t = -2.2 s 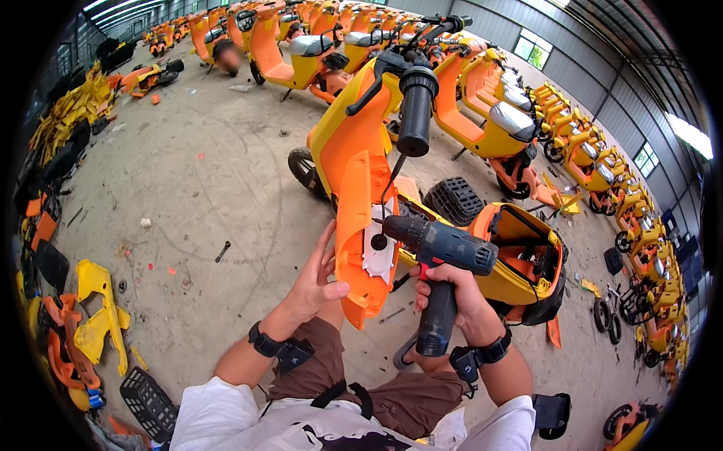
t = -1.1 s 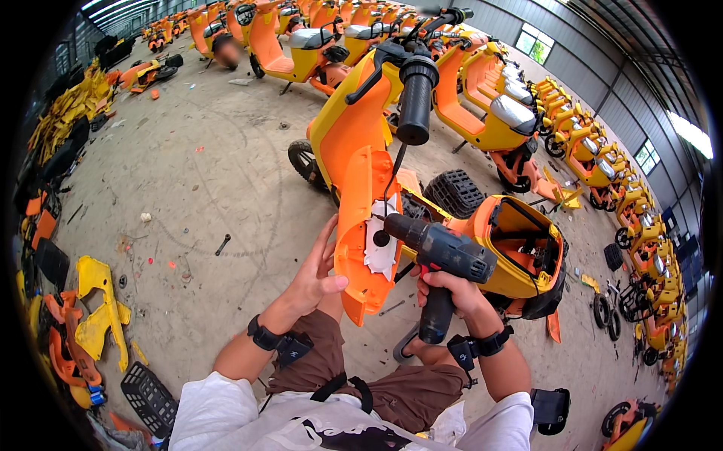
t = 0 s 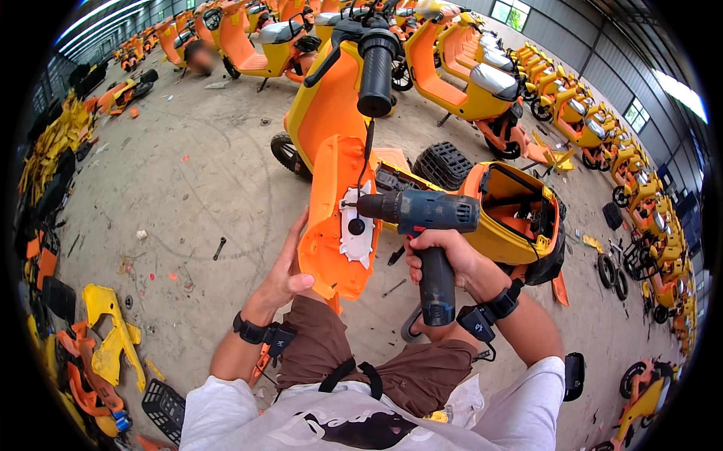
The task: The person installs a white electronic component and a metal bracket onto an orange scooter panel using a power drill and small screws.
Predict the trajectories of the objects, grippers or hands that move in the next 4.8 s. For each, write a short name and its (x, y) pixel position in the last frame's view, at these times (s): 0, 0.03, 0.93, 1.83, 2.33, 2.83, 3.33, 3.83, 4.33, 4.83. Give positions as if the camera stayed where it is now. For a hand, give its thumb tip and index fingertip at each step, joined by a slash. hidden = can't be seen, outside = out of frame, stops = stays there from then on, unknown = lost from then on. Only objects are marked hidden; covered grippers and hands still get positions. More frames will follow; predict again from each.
orange plastic scooter panel: hidden hidden (345, 237) (309, 205) (331, 200) (358, 218) (360, 217) (346, 214) stops
white electronic display module: hidden hidden (365, 245) (326, 200) (349, 197) (376, 209) (383, 210) (373, 208) stops
blue cordless power drill: (427, 220) (427, 220) (426, 238) (475, 376) (414, 412) hidden hidden hidden hidden hidden
right hand: (416, 240)/(413, 251) (416, 241)/(413, 251) (441, 253)/(425, 228) (461, 387)/(467, 387) (404, 422)/(425, 418) (415, 418)/(424, 416) (408, 272)/(425, 242) (369, 237)/(389, 206) (361, 240)/(367, 224) (363, 238)/(375, 220)

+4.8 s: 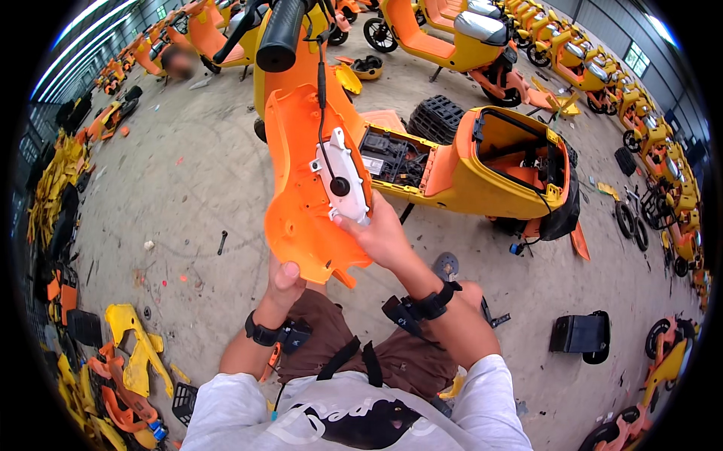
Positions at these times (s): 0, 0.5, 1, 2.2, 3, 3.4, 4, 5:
orange plastic scooter panel: (316, 189) (319, 185) (344, 177) (351, 188) (359, 194) (392, 159) (415, 142) (431, 154)
white electronic display module: (343, 180) (353, 172) (371, 170) (381, 153) (394, 160) (395, 118) (407, 104) (432, 110)
left hand: (290, 264)/(307, 218) (326, 262)/(319, 227) (352, 230)/(336, 213) (351, 140)/(358, 123) (384, 173)/(388, 158) (400, 132)/(398, 120) (412, 122)/(408, 97) (436, 128)/(432, 91)
right hand: (338, 216)/(352, 194) (346, 211)/(360, 189) (361, 198)/(373, 188) (392, 183)/(404, 170) (405, 179)/(413, 165) (449, 209)/(457, 193) (408, 200)/(448, 161) (418, 207)/(442, 177)

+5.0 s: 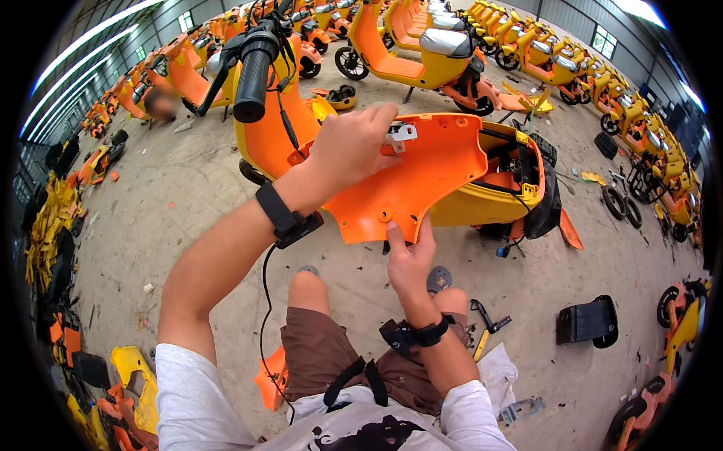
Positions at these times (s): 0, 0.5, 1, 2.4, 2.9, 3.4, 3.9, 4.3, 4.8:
orange plastic scooter panel: (398, 175) (400, 166) (385, 172) (415, 180) (374, 211) (379, 212) (411, 207) (387, 192) (391, 189)
white electronic display module: (392, 135) (363, 139) (346, 146) (384, 151) (354, 201) (361, 201) (390, 172) (387, 149) (392, 144)
left hand: (398, 150)/(390, 119) (380, 153)/(382, 121) (368, 158)/(364, 132) (347, 160)/(351, 145) (338, 174)/(336, 171) (342, 174)/(340, 166) (359, 172)/(363, 145) (388, 158)/(382, 142) (393, 152)/(379, 138)
right hand: (393, 224)/(413, 194) (397, 235)/(423, 188) (398, 232)/(415, 186) (409, 210)/(409, 201) (401, 213)/(406, 192) (389, 227)/(395, 213) (384, 236)/(385, 226) (381, 242)/(379, 233) (384, 241)/(382, 235)

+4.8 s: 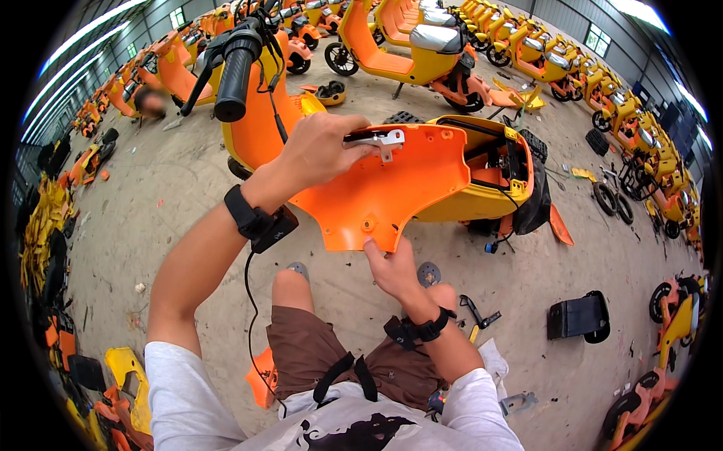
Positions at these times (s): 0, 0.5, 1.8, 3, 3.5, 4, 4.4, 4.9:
orange plastic scooter panel: (375, 186) (379, 175) (357, 152) (374, 157) (367, 172) (372, 180) (318, 149) (264, 139)
white electronic display module: (375, 141) (369, 131) hidden (340, 126) (337, 138) (355, 141) (290, 125) hidden
left hand: (376, 149)/(362, 135) (369, 142)/(351, 126) (324, 126)/(331, 117) (347, 147)/(349, 136) (345, 155)/(360, 139) (362, 162)/(360, 139) (292, 139)/(295, 133) (253, 125)/(256, 116)
right hand: (369, 238)/(367, 232) (373, 236)/(375, 221) (443, 307)/(441, 288) (368, 260)/(424, 163) (346, 264)/(385, 163) (352, 234)/(370, 178) (350, 245)/(380, 181) (441, 371)/(437, 370)

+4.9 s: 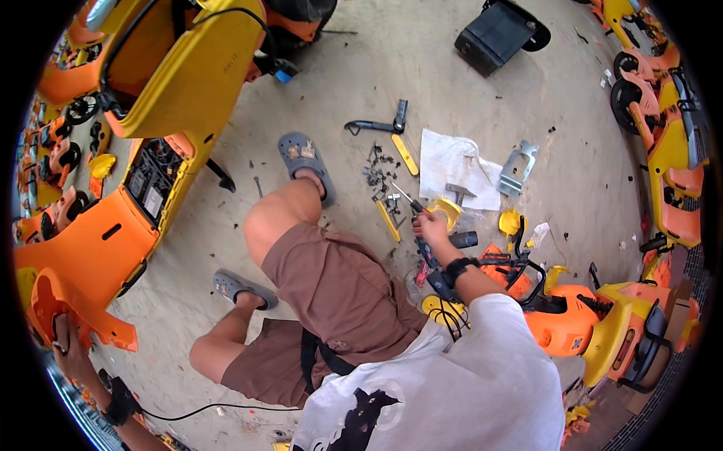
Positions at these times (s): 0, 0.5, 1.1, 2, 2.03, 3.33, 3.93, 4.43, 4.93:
orange plastic scooter panel: (77, 313) (77, 319) (81, 332) (143, 328) (141, 326) (121, 307) (116, 317) (122, 307) (116, 313)
white electronic display module: hidden hidden hidden (123, 288) (123, 288) (109, 283) (102, 299) (106, 288) (101, 298)
left hand: (66, 327)/(60, 320) (67, 329)/(63, 322) (67, 334)/(60, 325) (133, 306)/(113, 293) (133, 307)/(113, 292) (176, 314)/(158, 306) (165, 326)/(140, 321) (180, 322)/(150, 318) (181, 331)/(145, 331)
right hand: (416, 212)/(412, 213) (393, 210)/(397, 211) (375, 190)/(380, 188) (135, 293)/(131, 273) (132, 291)/(133, 272) (148, 299)/(162, 298) (126, 332)/(137, 322) (129, 331)/(118, 329) (134, 325)/(130, 330)

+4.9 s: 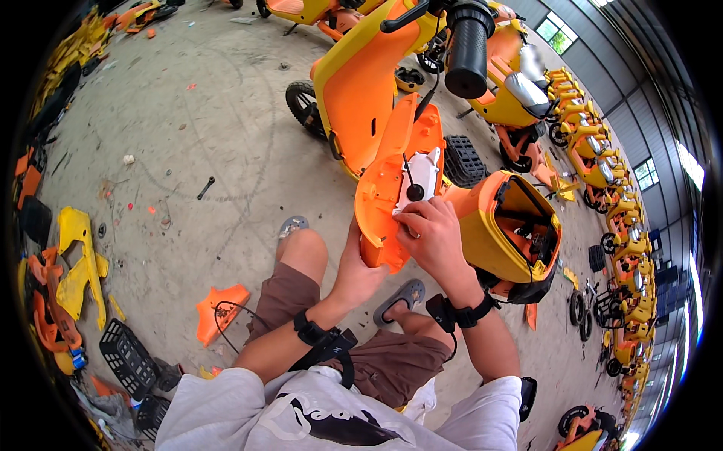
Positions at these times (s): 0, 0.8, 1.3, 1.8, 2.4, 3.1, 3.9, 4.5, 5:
orange plastic scooter panel: (395, 186) (398, 190) (397, 191) (393, 192) (393, 194) (390, 198) (387, 195) (375, 190) (357, 181)
white electronic display module: (419, 183) (421, 185) (420, 187) (417, 188) (416, 188) (417, 193) (414, 192) (410, 193) (386, 163)
left hand: (384, 263)/(371, 213) (385, 265)/(372, 214) (382, 265)/(371, 215) (382, 264)/(371, 216) (381, 265)/(369, 215) (381, 269)/(369, 222) (379, 266)/(369, 229) (371, 261)/(363, 219) (334, 231)/(344, 194)
right hand: (406, 224)/(402, 217) (408, 221)/(408, 214) (404, 223)/(406, 216) (403, 225)/(404, 217) (401, 223)/(404, 216) (403, 227)/(410, 224) (397, 226)/(401, 222) (446, 263)/(453, 252) (405, 419)/(401, 416)

